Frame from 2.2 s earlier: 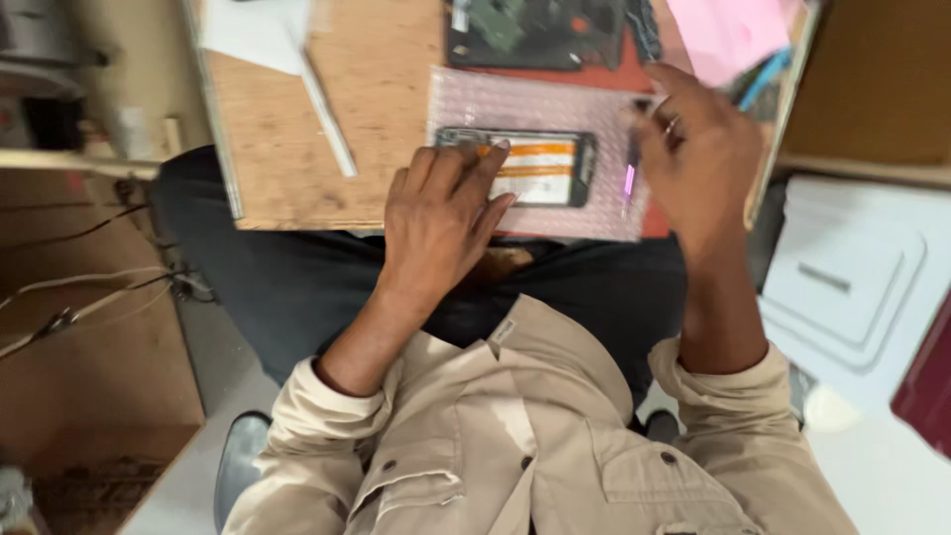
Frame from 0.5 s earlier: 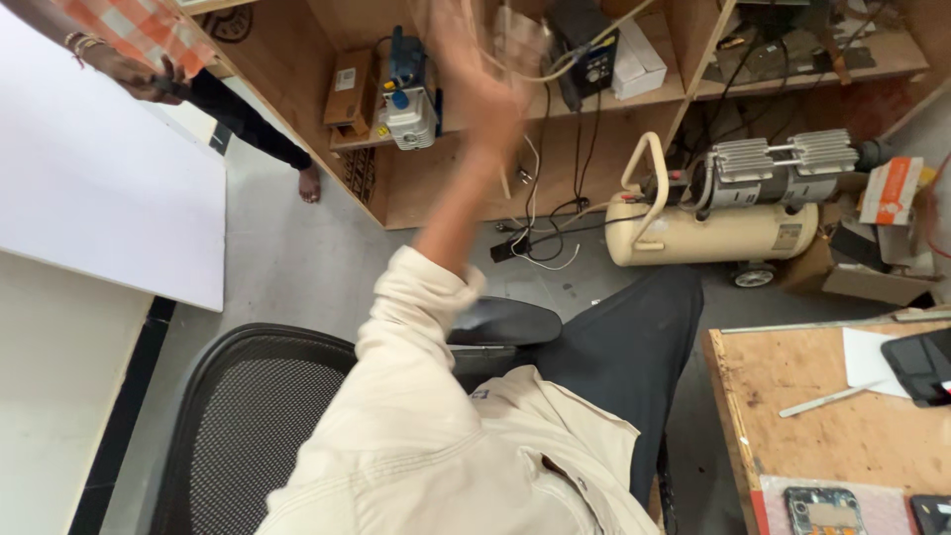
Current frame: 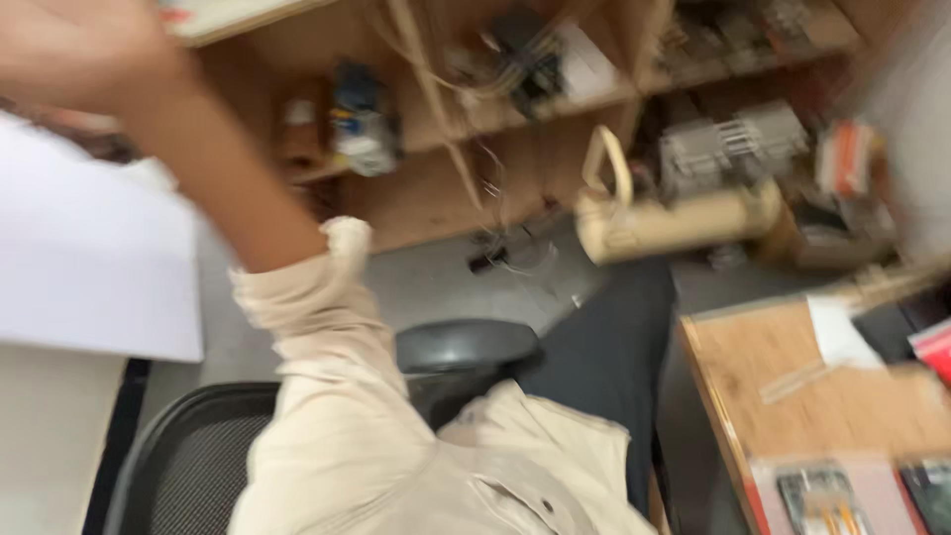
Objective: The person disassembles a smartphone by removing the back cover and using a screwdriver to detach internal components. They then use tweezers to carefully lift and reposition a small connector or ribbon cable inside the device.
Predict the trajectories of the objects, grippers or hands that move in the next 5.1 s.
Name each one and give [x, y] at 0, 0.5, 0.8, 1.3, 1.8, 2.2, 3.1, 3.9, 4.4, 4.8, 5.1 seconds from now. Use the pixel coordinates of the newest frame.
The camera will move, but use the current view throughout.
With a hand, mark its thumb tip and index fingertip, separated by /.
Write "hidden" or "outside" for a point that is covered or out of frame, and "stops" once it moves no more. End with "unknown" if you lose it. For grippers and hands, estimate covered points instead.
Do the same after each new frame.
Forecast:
small black motherboard cover plate: [929, 185] [929, 185] [929, 185] [929, 185] [929, 185] [929, 185] [926, 196] [808, 272] [786, 267] [781, 269] [778, 264]
right hand: [843, 323]/[855, 316] [868, 358]/[883, 356] [828, 298]/[840, 286] [783, 265]/[780, 253] [794, 277]/[784, 258] [778, 274]/[775, 259] [900, 215]/outside [815, 277]/[838, 263] [784, 264]/[799, 253] [785, 262]/[806, 260] [780, 258]/[809, 254]

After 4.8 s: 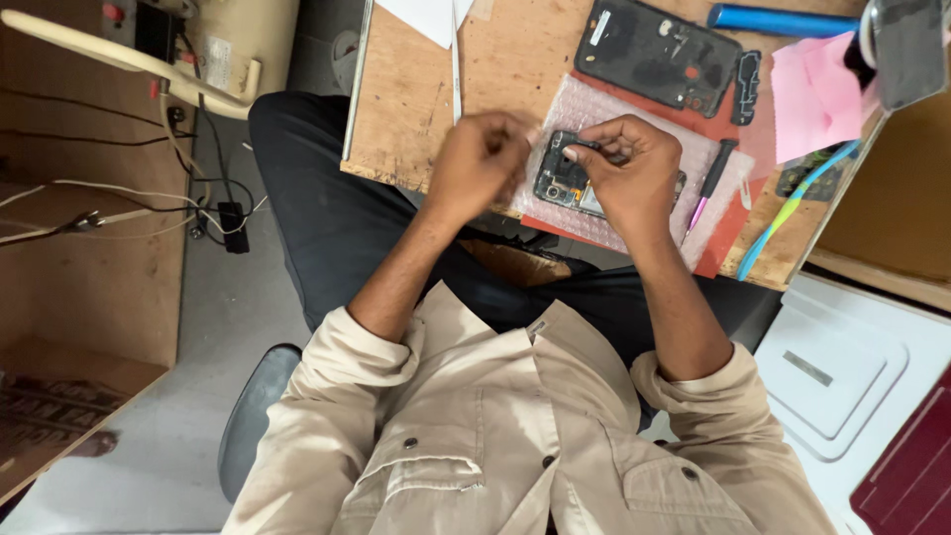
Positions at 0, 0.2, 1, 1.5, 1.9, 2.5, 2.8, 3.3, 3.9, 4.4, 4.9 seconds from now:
black and purple screwdriver: [707, 189] [707, 189] [707, 189] [707, 189] [707, 189] [707, 189] [730, 173] [761, 152] [678, 50] [649, 21] [630, 7]
left hand: [525, 133]/[529, 140] [383, 82]/[393, 49] unknown
right hand: [570, 148]/[584, 137] [561, 147]/[580, 132] [550, 155]/[557, 132] [565, 150]/[571, 132] [617, 155]/[618, 137] [602, 168]/[604, 149] [656, 162]/[658, 146] [738, 163]/[743, 132] [664, 55]/[665, 42] [629, 24]/[637, 20] [610, 15]/outside

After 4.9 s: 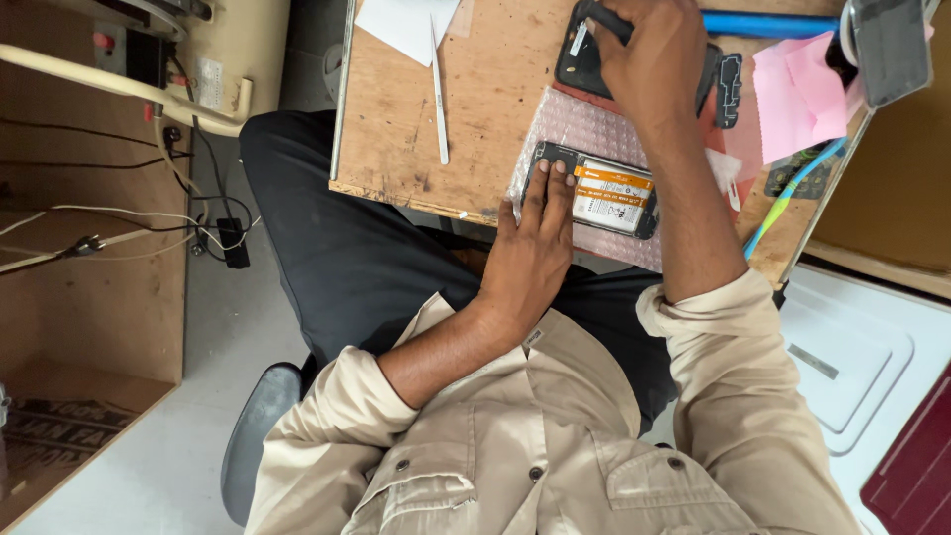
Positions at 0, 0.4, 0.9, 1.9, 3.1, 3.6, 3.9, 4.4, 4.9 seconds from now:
black and purple screwdriver: [611, 22] [599, 22] [618, 75] [611, 159] [544, 157] [546, 160] [547, 160] [545, 166] [583, 137]
left hand: [555, 235]/[563, 180] [555, 234]/[563, 180] [555, 235]/[560, 176] [553, 244]/[561, 189] [547, 244]/[546, 203] stops
right hand: [597, 27]/[603, 7] [591, 26]/[598, 9] [609, 84]/[625, 74] [605, 159]/[614, 150] [559, 163]/[554, 150] [563, 172]/[549, 152] [551, 168]/[550, 151] [556, 177]/[548, 158] [590, 142]/[592, 129]

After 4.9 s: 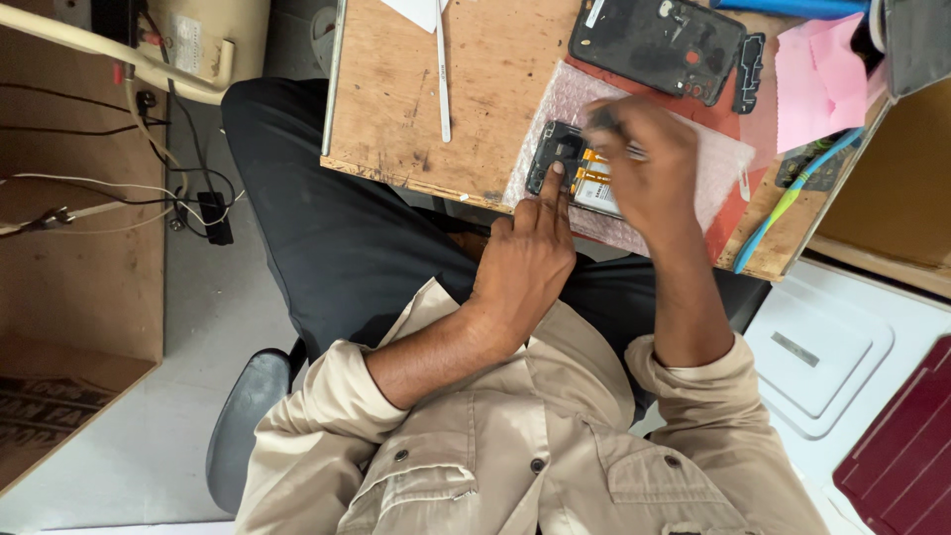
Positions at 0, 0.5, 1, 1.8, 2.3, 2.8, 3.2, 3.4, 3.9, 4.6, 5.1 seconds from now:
black and purple screwdriver: [611, 126] [617, 118] [611, 125] [570, 143] [567, 136] [577, 137] [607, 126] [725, 88] [716, 106] [716, 108] [697, 123]
left hand: [547, 235]/[553, 187] [544, 237]/[547, 187] [544, 237]/[547, 187] [549, 236]/[557, 183] [546, 227]/[557, 177] [539, 228]/[555, 172] [540, 236]/[564, 171] [545, 238]/[564, 162] [559, 170]/[561, 121] [551, 180]/[565, 123] [558, 168]/[568, 107]
right hand: [599, 128]/[603, 114] [588, 120]/[698, 67] [579, 128]/[658, 80] [568, 142]/[573, 103] [558, 141]/[566, 110] [564, 143]/[581, 113] [609, 127]/[645, 98] [699, 93]/[820, 53] [704, 130]/[782, 77] [702, 132]/[771, 74] [694, 156]/[727, 85]

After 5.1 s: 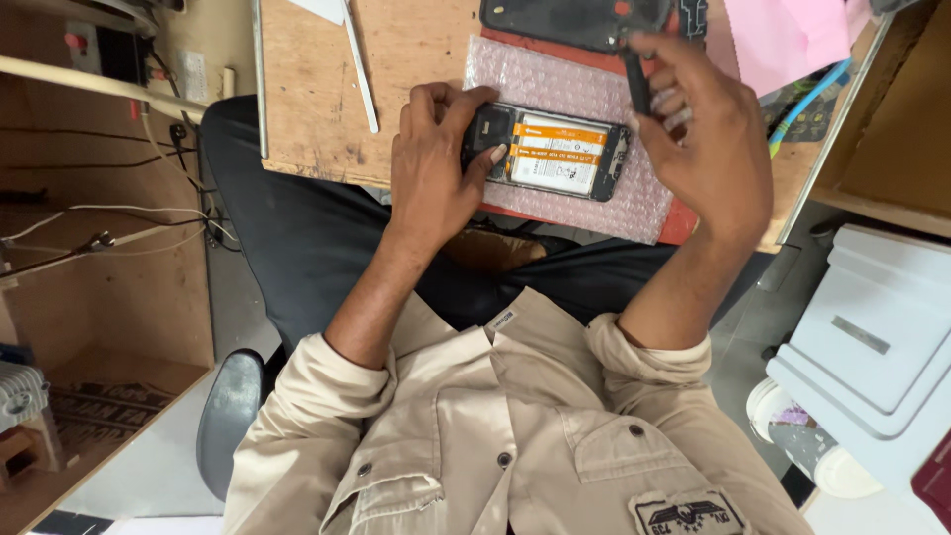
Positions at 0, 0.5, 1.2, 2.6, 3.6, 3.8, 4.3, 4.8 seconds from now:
opened smartphone with orange flex cables: [545, 152] [543, 162] [534, 159] [544, 167] [538, 180] [537, 182] [544, 171] [546, 168]
black and purple screwdriver: [636, 86] [639, 113] [660, 136] stops
small black motherboard cover plate: [489, 138] [489, 138] [487, 155] [497, 156] [489, 166] [488, 170] [497, 160] [498, 159]
left hand: [496, 154]/[488, 92] [499, 152]/[486, 109] [508, 125]/[496, 125] [506, 150]/[492, 148] [500, 135]/[515, 100] [501, 145]/[509, 97] [506, 154]/[501, 115] [505, 152]/[487, 144]
right hand: [638, 122]/[645, 41] [618, 131]/[622, 69] [536, 146]/[535, 119] [553, 153]/[554, 127] [541, 151]/[516, 139] [541, 152]/[521, 134] [547, 152]/[550, 128] [556, 151]/[566, 130]

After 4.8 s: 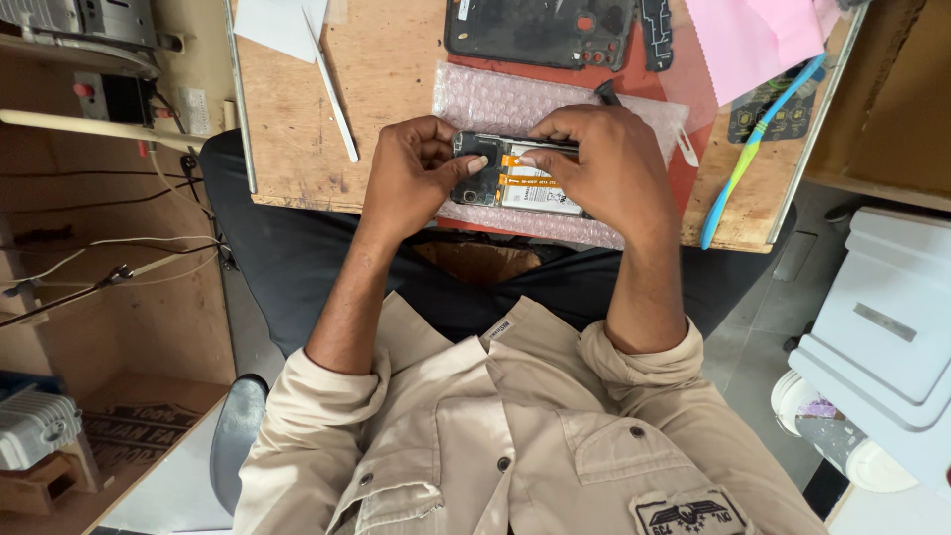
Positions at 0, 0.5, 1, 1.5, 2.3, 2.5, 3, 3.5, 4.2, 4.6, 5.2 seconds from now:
opened smartphone with orange flex cables: [526, 174] [527, 174] [528, 175] [487, 207] [402, 154] [398, 151] [404, 151] [397, 163] [415, 214] [421, 220] [488, 181]
small black motherboard cover plate: [475, 169] [478, 170] [477, 171] [442, 198] hidden hidden hidden hidden [348, 231] [357, 244] [429, 175]
left hand: [482, 162]/[464, 155] [485, 161]/[461, 156] [484, 164]/[464, 155] [400, 191]/[420, 116] [383, 123]/[373, 108] [378, 114]/[369, 105] [397, 123]/[389, 122] [387, 173]/[379, 143] [382, 224]/[376, 224] [400, 226]/[381, 232] [361, 152]/[432, 137]
right hand: [531, 158]/[540, 137] [533, 159]/[541, 138] [532, 159]/[539, 140] [494, 178]/[485, 166] [464, 175]/[445, 180] [448, 196]/[438, 170] [453, 194]/[444, 173] [459, 199]/[455, 171] [462, 208]/[462, 203] [470, 210]/[470, 208] [522, 203]/[521, 194]

